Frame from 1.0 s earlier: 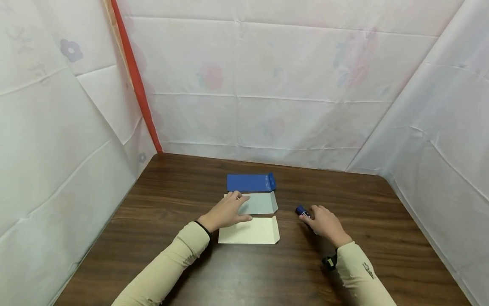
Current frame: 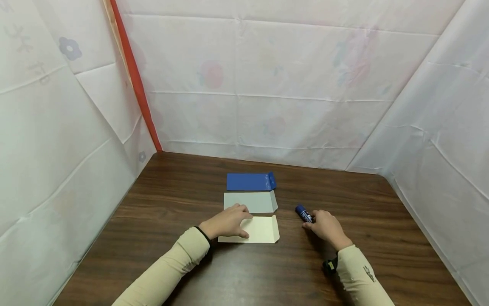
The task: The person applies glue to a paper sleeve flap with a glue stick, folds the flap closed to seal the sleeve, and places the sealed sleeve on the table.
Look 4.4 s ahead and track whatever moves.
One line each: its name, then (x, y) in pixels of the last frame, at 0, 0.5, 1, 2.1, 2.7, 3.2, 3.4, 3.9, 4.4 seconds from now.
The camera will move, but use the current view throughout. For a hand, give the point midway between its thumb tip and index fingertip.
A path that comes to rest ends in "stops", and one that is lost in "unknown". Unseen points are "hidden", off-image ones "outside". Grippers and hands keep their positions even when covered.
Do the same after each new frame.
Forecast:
blue and white glue stick: (308, 218) (308, 217) (306, 216) (299, 209) (292, 205) (285, 205) (284, 206) (278, 209) (276, 210)
blue glue stick cap: (300, 209) (299, 209) (298, 209) (291, 201) (283, 197) (276, 197) (274, 198) (269, 201) (266, 203)
left hand: (245, 230) (242, 232) (242, 233) (241, 233) (242, 228) (249, 216) (252, 207) (257, 198) (259, 201)
right hand: (301, 223) (302, 222) (301, 221) (292, 212) (283, 209) (278, 209) (276, 210) (271, 214) (268, 215)

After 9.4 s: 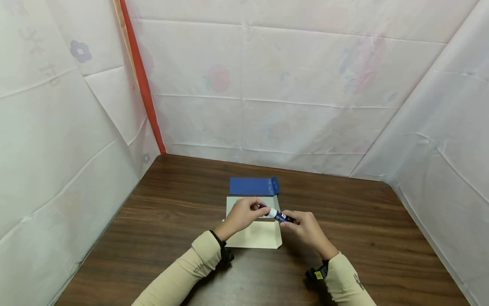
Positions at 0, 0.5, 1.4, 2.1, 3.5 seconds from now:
blue and white glue stick: (283, 218) (284, 217) (289, 216) (295, 214) (300, 203)
blue glue stick cap: (261, 207) (261, 206) (261, 210) (267, 209) (294, 226)
left hand: (262, 210) (260, 209) (258, 212) (264, 212) (289, 230)
right hand: (274, 221) (275, 220) (280, 219) (287, 216) (294, 205)

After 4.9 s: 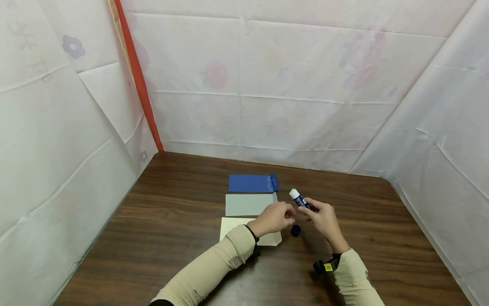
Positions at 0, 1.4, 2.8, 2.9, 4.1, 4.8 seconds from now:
blue and white glue stick: (301, 202) (291, 204) (282, 206) (282, 206) (280, 208) (277, 206)
left hand: (289, 220) (267, 208) (274, 207) stops
right hand: (294, 205) (284, 207) (275, 210) stops

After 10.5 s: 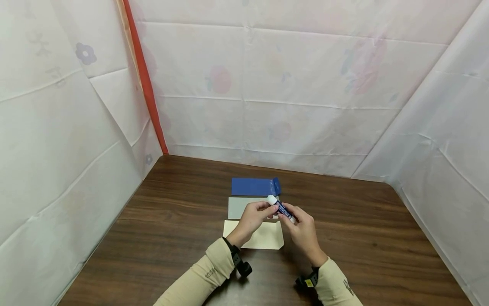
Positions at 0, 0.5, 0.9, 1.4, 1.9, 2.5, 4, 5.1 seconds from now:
blue and white glue stick: (282, 209) (285, 208) (287, 211) (288, 214) (286, 218) (284, 222) (282, 231) (281, 225)
left hand: (271, 208) (266, 206) (264, 212) (260, 215) (258, 223) (255, 233) (248, 241) (253, 239)
right hand: (274, 210) (277, 210) (278, 212) (280, 215) (278, 218) (276, 223) (272, 234) (271, 226)

